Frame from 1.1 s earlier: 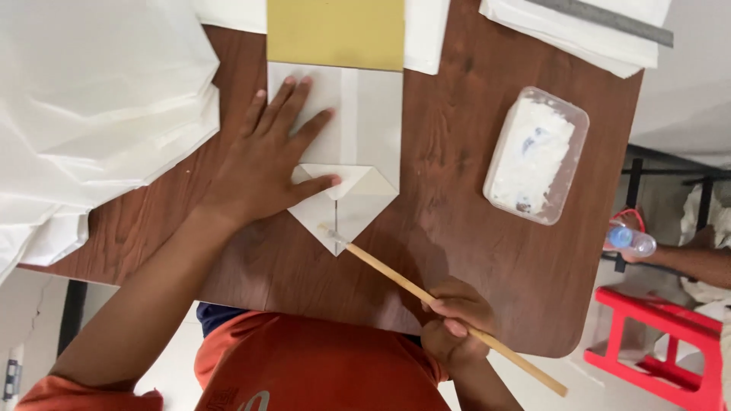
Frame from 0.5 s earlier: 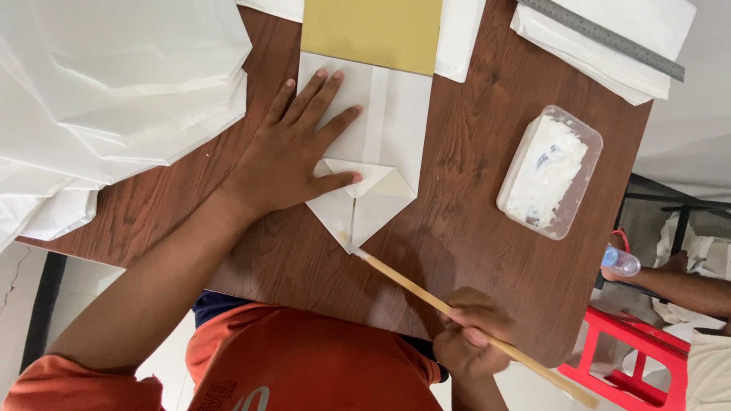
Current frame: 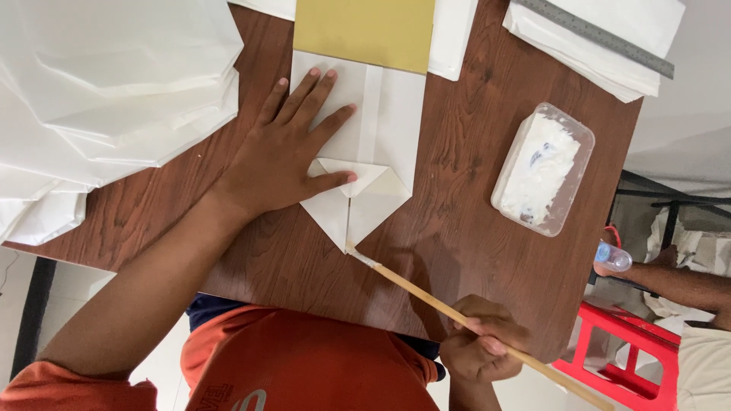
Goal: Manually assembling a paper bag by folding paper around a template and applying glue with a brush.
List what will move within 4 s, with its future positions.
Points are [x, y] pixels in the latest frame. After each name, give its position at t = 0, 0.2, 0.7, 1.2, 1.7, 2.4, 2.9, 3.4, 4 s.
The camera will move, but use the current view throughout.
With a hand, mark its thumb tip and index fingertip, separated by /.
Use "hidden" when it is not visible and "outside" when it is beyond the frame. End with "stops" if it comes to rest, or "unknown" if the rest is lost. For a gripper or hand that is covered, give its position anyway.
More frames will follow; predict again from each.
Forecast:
wooden-handled glue brush: [475, 326] [470, 317] [455, 315] [470, 328] [524, 285] [567, 197] stops
white paper bag: [356, 143] [357, 143] [357, 144] [355, 142] [350, 144] [358, 146] [361, 151] [356, 159] [355, 167]
left hand: [356, 174]/[353, 107] [356, 173]/[352, 107] [356, 174]/[352, 108] [355, 173]/[352, 106] [349, 184]/[351, 104] [352, 194]/[360, 114] [360, 198]/[361, 124] [355, 196]/[357, 130] [325, 242]/[328, 250]
right hand: [494, 338]/[480, 328] [487, 332]/[471, 314] [465, 327]/[450, 309] [483, 341]/[466, 325] [577, 303]/[541, 303] [598, 215]/[578, 217] [363, 261]/[377, 261] [356, 254]/[359, 263] [367, 268]/[375, 251]

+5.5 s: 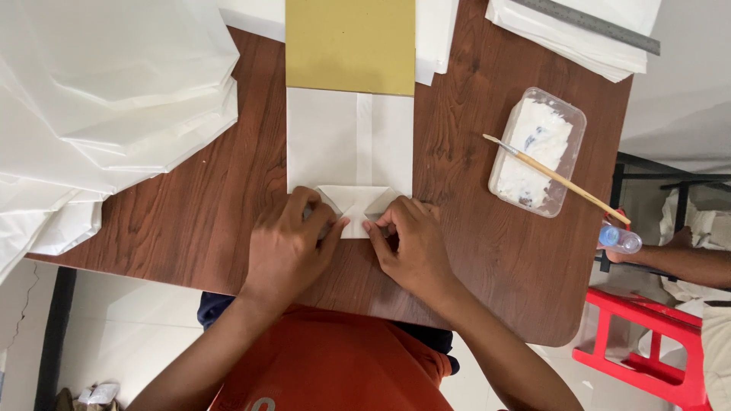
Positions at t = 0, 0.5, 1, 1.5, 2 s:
left hand: [339, 219]/[328, 223] [336, 205]/[329, 185] [335, 204]/[324, 186] [323, 228]/[328, 192] [325, 259]/[329, 237]
right hand: [369, 224]/[380, 229] [365, 215]/[390, 214] [362, 213]/[392, 199] [353, 212]/[373, 182] [379, 251]/[379, 235]

